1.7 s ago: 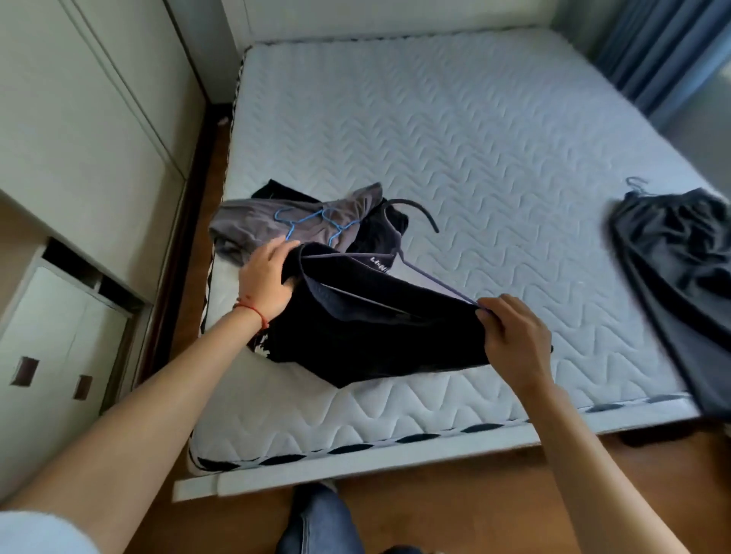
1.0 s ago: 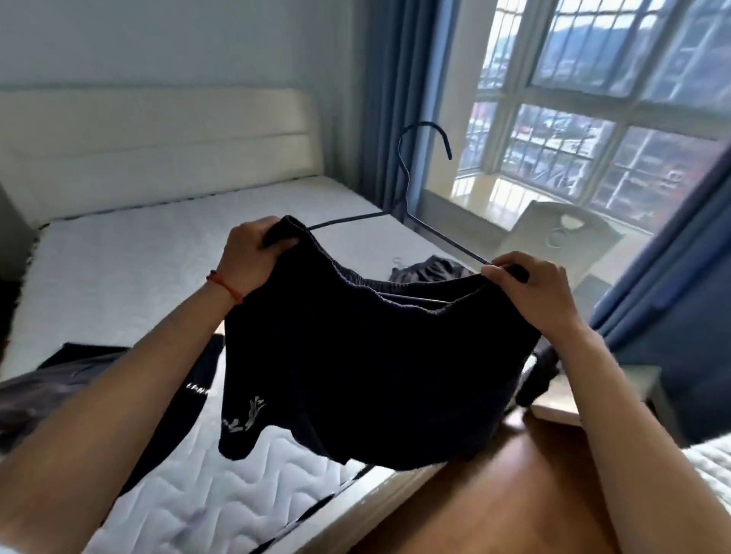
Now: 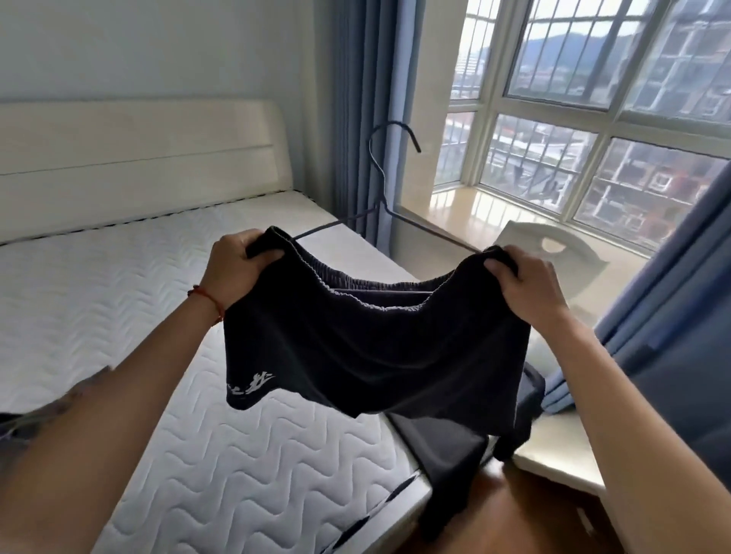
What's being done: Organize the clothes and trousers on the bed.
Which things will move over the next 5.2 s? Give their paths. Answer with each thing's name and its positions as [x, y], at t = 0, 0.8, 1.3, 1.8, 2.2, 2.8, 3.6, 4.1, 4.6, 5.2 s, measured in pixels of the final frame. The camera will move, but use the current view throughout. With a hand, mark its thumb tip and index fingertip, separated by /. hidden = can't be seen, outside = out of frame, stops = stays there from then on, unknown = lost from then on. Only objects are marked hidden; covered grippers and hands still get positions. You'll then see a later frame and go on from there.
navy shorts on purple hanger: [371, 348] [354, 386] [322, 365] [323, 371] [323, 371] [323, 371] [323, 371] [328, 383] [321, 389] [321, 389]
left hand: [282, 249]/[283, 250] [273, 319]/[269, 320] [255, 300]/[249, 302] [292, 382]/[288, 381] [333, 430]/[337, 427] [317, 453]/[323, 460] [283, 469]/[287, 486] [235, 485]/[229, 496] [288, 492]/[295, 488] [329, 536]/[327, 541]
right hand: [487, 258]/[489, 259] [395, 277]/[395, 274] [349, 274]/[347, 271] [374, 333]/[374, 330] [402, 379]/[399, 379] [391, 418]/[395, 425] [366, 439]/[368, 445] [339, 462]/[345, 459] [388, 427]/[386, 430] [412, 431]/[412, 433]

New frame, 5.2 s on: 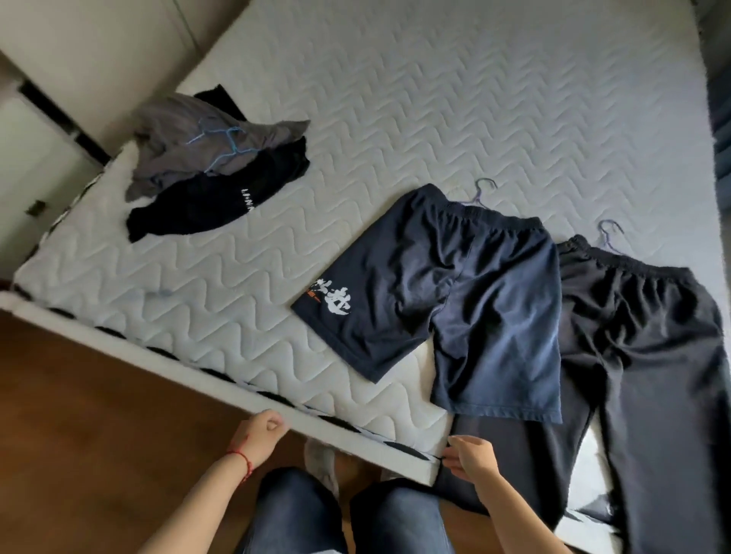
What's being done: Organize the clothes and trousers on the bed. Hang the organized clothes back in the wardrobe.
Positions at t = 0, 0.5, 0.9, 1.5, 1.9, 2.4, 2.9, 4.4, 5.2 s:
gray T-shirt on blue hanger: [200, 139] [200, 139] [200, 139] [200, 139] [200, 139] [200, 139] [200, 139] [188, 132] outside
left hand: [286, 425]/[286, 425] outside outside outside outside outside [53, 210]/[48, 213] [115, 110]/[114, 115] outside
right hand: [451, 445]/[446, 448] [330, 428]/[321, 431] [188, 417]/[174, 426] [86, 336]/[80, 334] outside [49, 296]/[47, 298] [137, 254]/[138, 256] [183, 200]/[204, 197] outside

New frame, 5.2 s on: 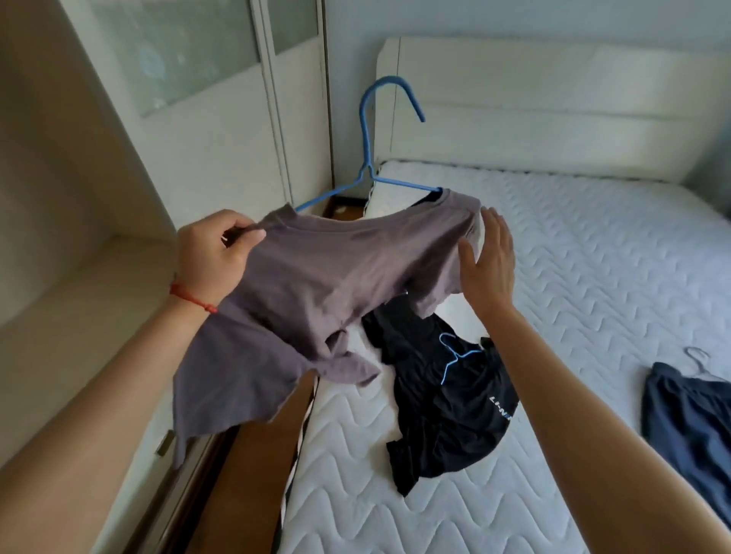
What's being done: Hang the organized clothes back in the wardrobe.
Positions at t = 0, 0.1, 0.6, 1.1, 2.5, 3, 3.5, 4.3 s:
gray T-shirt on blue hanger: [326, 286] [309, 279] [371, 331] hidden outside outside [655, 480] [639, 474]
left hand: [262, 226]/[255, 232] [224, 200]/[222, 205] [153, 47]/[164, 47] unknown
right hand: [464, 237]/[483, 209] [471, 209]/[495, 174] outside unknown

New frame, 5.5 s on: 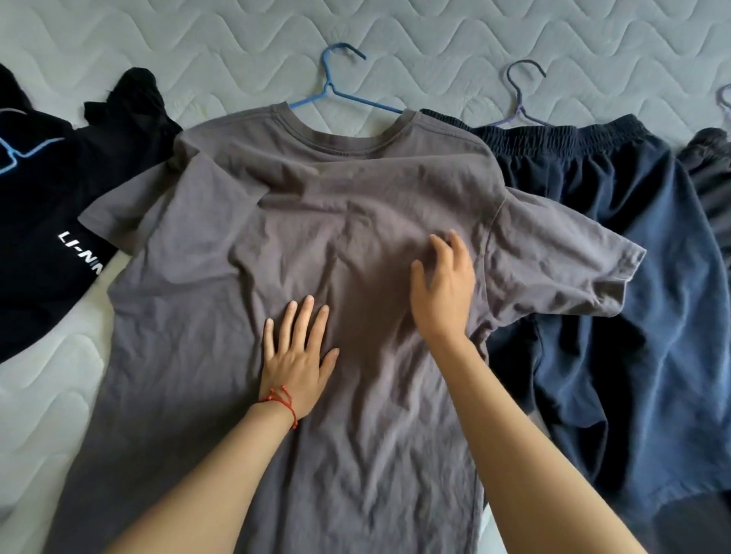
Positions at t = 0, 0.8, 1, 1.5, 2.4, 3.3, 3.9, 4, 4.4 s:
gray T-shirt on blue hanger: [320, 331] [316, 325] [319, 327] [318, 336] [315, 311] [297, 301] [312, 304] [310, 310] [320, 334]
left hand: [332, 347]/[318, 310] [336, 339]/[318, 311] [337, 340]/[318, 312] [330, 359]/[322, 320] [127, 212]/[116, 215] outside [22, 260]/[29, 267] [16, 275]/[20, 278] [117, 373]/[108, 365]
right hand: [418, 263]/[434, 239] [578, 294]/[583, 307] [607, 304]/[607, 323] [370, 307]/[383, 278] [337, 307]/[352, 272] [334, 305]/[352, 272] [335, 306]/[353, 273] [335, 306]/[353, 273] [355, 348]/[373, 313]

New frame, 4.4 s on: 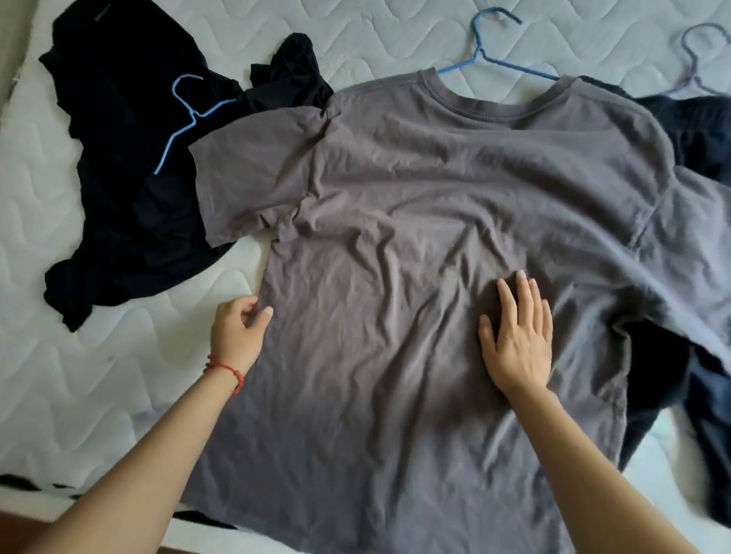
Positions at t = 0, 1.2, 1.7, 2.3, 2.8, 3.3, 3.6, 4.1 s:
gray T-shirt on blue hanger: [445, 297] [444, 343] [464, 296] stops
black Li-Ning T-shirt on blue hanger: [143, 166] [143, 166] [143, 166] [143, 166] [143, 166] [139, 162] [66, 142] outside
left hand: [267, 306]/[256, 300] [251, 517]/[238, 509] outside [96, 398]/[105, 374] [128, 187]/[131, 176] [111, 168]/[120, 179] outside outside
right hand: [486, 313]/[502, 282] outside outside [240, 392]/[261, 356] [262, 324]/[299, 300] [263, 325]/[298, 301] [256, 327]/[295, 303] outside

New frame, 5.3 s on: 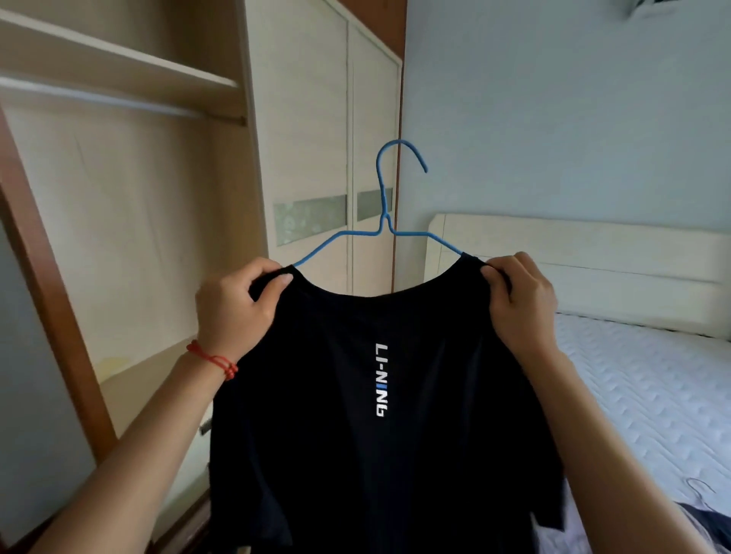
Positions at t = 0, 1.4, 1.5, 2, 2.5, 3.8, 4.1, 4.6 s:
black Li-Ning T-shirt on blue hanger: [383, 417] [404, 482] [409, 467] [414, 407] [413, 448] [414, 489] stops
left hand: [286, 269]/[282, 271] [362, 318]/[346, 328] [374, 315]/[356, 325] [397, 323]/[386, 329] [390, 376]/[391, 376] [403, 493]/[400, 478] stops
right hand: [488, 266]/[483, 268] [501, 349]/[499, 357] [501, 347]/[502, 356] [479, 347]/[477, 351] [463, 391]/[462, 391] [487, 461]/[486, 463] [531, 474]/[534, 475] [510, 476]/[513, 478]

